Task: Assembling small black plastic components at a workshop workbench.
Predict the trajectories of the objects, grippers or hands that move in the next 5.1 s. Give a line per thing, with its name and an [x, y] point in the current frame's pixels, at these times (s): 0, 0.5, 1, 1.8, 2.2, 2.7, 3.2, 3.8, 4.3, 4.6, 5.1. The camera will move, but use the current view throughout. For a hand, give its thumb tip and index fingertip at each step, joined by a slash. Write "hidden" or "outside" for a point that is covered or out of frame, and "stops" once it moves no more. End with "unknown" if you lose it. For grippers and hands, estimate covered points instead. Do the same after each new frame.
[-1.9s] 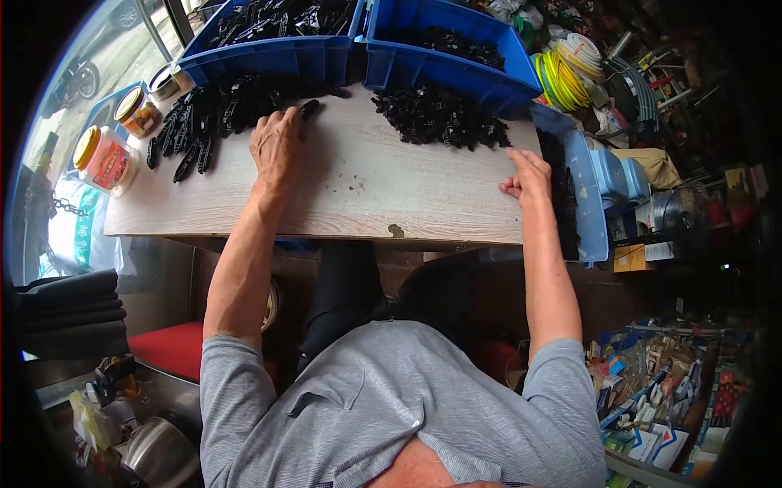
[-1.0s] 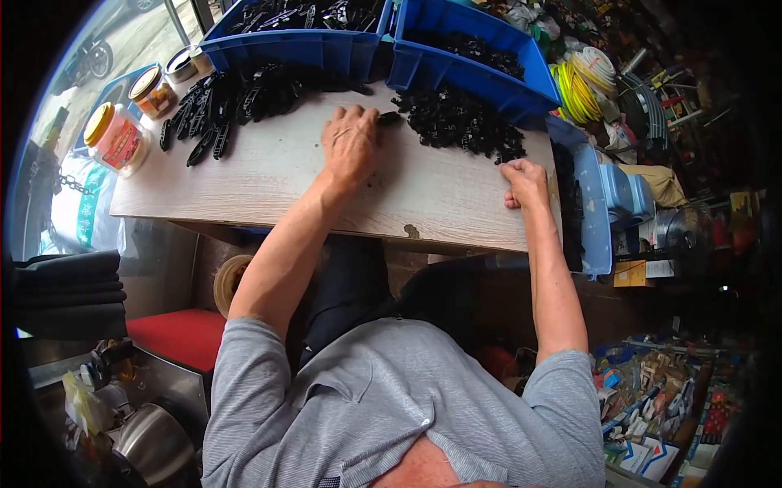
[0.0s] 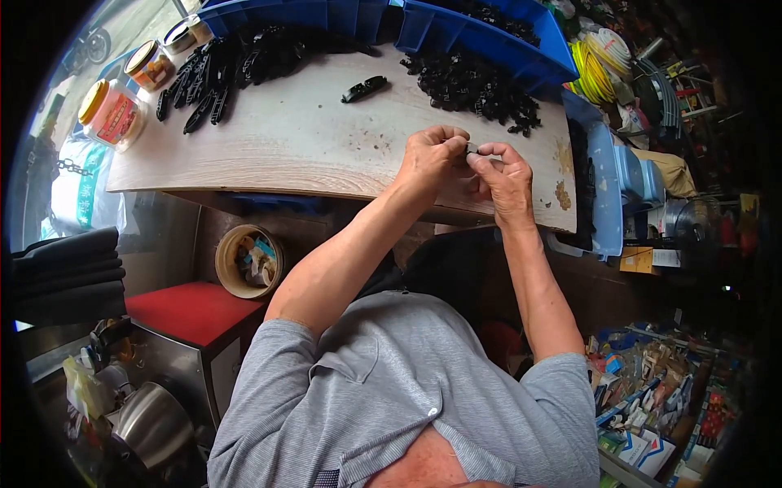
long black plastic housing: [364, 89] [364, 89] [376, 95] [444, 151] [443, 153] [449, 150] [484, 148] hidden hidden hidden hidden
long black plastic housing: [364, 49] [364, 49] [364, 49] [364, 49] [364, 49] [364, 49] [367, 64] [371, 81] [398, 106] [385, 116] [385, 116]
small black plastic clip: hidden hidden hidden hidden hidden hidden hidden hidden [514, 135] [492, 135] [477, 145]
left hand: [463, 140]/[468, 141] [444, 128]/[435, 117] [388, 122]/[383, 105] [448, 159]/[449, 150] [451, 153]/[450, 152] [442, 144]/[440, 151] [386, 66]/[390, 53] [372, 92]/[384, 84] [402, 126]/[411, 111] [465, 135]/[466, 136] [468, 143]/[468, 143]
right hand: [473, 157]/[479, 151] [479, 157]/[483, 152] [487, 150]/[486, 151] [473, 152]/[473, 147] [466, 153]/[466, 146] [462, 145]/[460, 159] [508, 147]/[505, 164] [532, 130]/[532, 140] [516, 129]/[517, 134] [495, 142]/[493, 146] [480, 153]/[480, 143]

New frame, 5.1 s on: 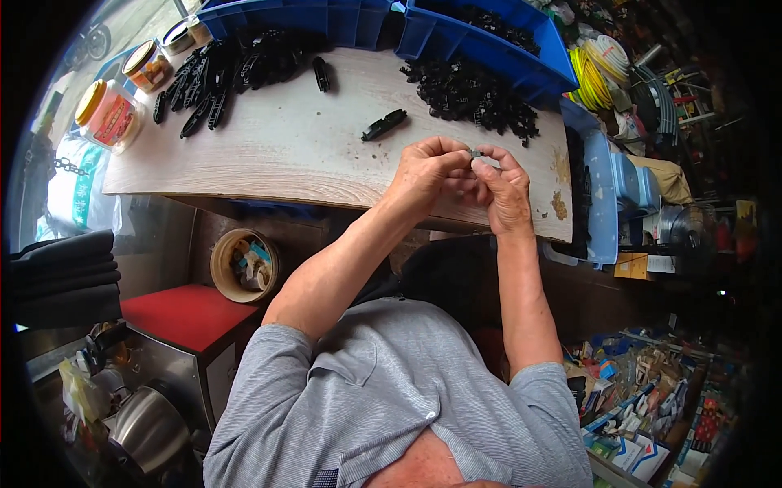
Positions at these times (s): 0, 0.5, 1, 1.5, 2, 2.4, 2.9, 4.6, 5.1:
long black plastic housing: [384, 124] [388, 121] [453, 164] [465, 168] [463, 171] [569, 145] hidden hidden hidden
long black plastic housing: [321, 74] [321, 74] [321, 74] [321, 74] [321, 74] [318, 63] [325, 63] [350, 86] [350, 86]
small black plastic clip: hidden hidden hidden hidden hidden hidden [523, 138] [458, 167] [455, 165]
left hand: [466, 153]/[466, 154] [386, 124]/[381, 112] [460, 171]/[462, 160] [460, 156]/[460, 162] [455, 156]/[452, 156] [323, 86]/[326, 72] [326, 86]/[333, 60] [449, 158]/[449, 162] [414, 123]/[407, 111]
right hand: [478, 163]/[478, 152] [487, 160]/[483, 160] [481, 160]/[481, 152] [478, 160]/[476, 155] [477, 163]/[480, 184] [584, 152]/[569, 158] [524, 139]/[527, 147] [458, 179]/[463, 170] [463, 169]/[466, 166]

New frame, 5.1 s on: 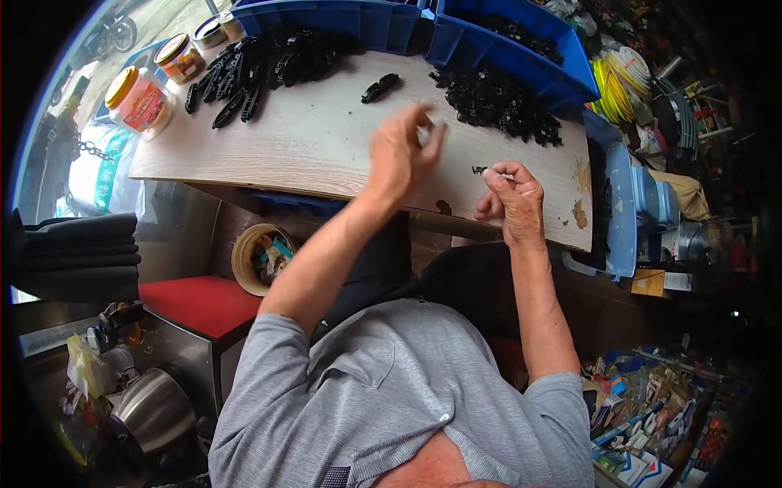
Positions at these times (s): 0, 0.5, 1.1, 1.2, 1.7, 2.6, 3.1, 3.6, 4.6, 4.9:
long black plastic housing: [380, 88] [411, 113] [434, 142] [435, 138] [485, 174] [494, 175] [495, 173] [598, 157] hidden hidden
small black plastic clip: hidden hidden hidden hidden hidden hidden hidden hidden [556, 146] [515, 160]
left hand: [443, 127]/[436, 115] [399, 125]/[402, 115] [419, 153]/[421, 142] [422, 150]/[421, 143] [487, 185]/[486, 168] [481, 168]/[482, 174] [477, 167]/[475, 153] [477, 184]/[477, 175] [482, 181]/[479, 173] [505, 156]/[505, 161]
right hand: [488, 173]/[491, 171] [497, 172]/[498, 172] [504, 170]/[503, 173] [505, 166]/[503, 169] [504, 172]/[506, 167] [504, 162]/[504, 176] [520, 169]/[508, 177] [612, 167]/[597, 171] [562, 145]/[562, 153] [527, 161]/[528, 162]

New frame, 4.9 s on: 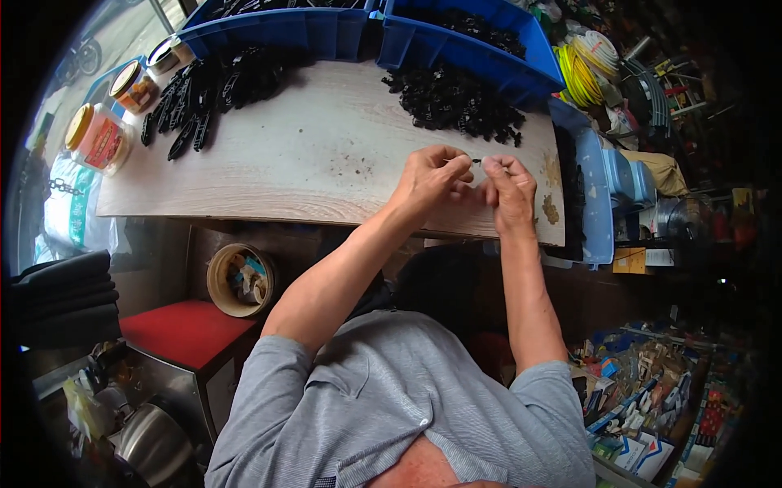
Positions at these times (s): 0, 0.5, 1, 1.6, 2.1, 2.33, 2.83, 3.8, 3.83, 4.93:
long black plastic housing: hidden hidden hidden [324, 103] [376, 137] [439, 173] [440, 172] [448, 172] [446, 172] [441, 175]
small black plastic clip: [477, 160] [462, 166] [461, 167] [464, 167] [468, 166] hidden hidden hidden hidden hidden
left hand: [465, 158]/[465, 163] [451, 161]/[452, 162] [300, 83]/[296, 63] [304, 120]/[317, 94] [366, 152]/[369, 135] [439, 184]/[442, 169] [448, 179]/[447, 169] [443, 158]/[439, 170] [443, 158]/[440, 171] [435, 166]/[434, 166]
right hand: [489, 160]/[490, 161] [469, 171]/[471, 163] [473, 168]/[474, 170] [476, 166]/[477, 168] [478, 166]/[477, 167] [469, 169]/[469, 163] [459, 169]/[462, 165] [449, 168]/[447, 160] [449, 169]/[447, 160] [450, 166]/[457, 186]

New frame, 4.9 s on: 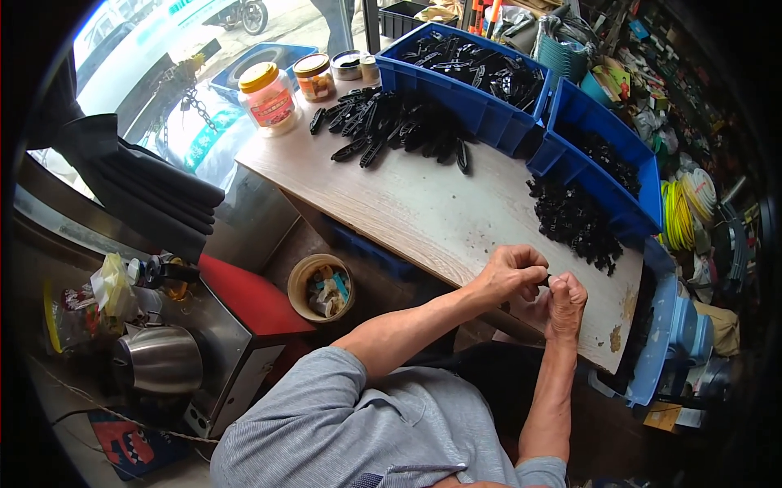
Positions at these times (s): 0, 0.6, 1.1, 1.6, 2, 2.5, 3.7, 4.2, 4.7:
left hand: [545, 270]/[544, 270] [539, 265]/[539, 270] [535, 271]/[538, 270] stops
right hand: [556, 275]/[554, 293] [556, 272]/[553, 290] [554, 276]/[550, 291] [551, 275]/[548, 288] [550, 278]/[547, 290] [552, 276]/[547, 286] [552, 277]/[547, 286] [547, 278]/[544, 290] [573, 283]/[567, 297]

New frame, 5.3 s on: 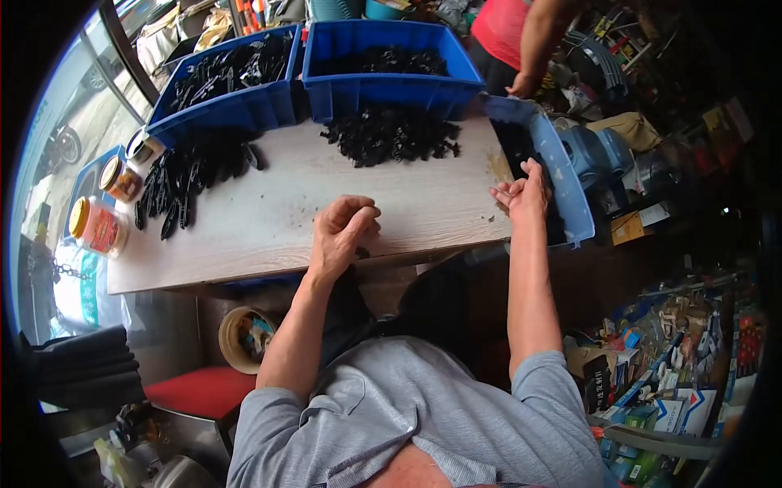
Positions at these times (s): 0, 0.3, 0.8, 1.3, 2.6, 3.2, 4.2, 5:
wooden drawer: hidden hidden hidden [270, 466] [288, 470] [297, 472] stops
left hand: [369, 210]/[372, 208] [375, 215]/[378, 213] [297, 340]/[302, 339] [257, 486]/[242, 463] [316, 454]/[311, 454] outside outside outside
right hand: [530, 160]/[519, 166] [495, 174]/[492, 177] [442, 157]/[436, 160] [416, 153]/[402, 158] [432, 141]/[419, 149] stops

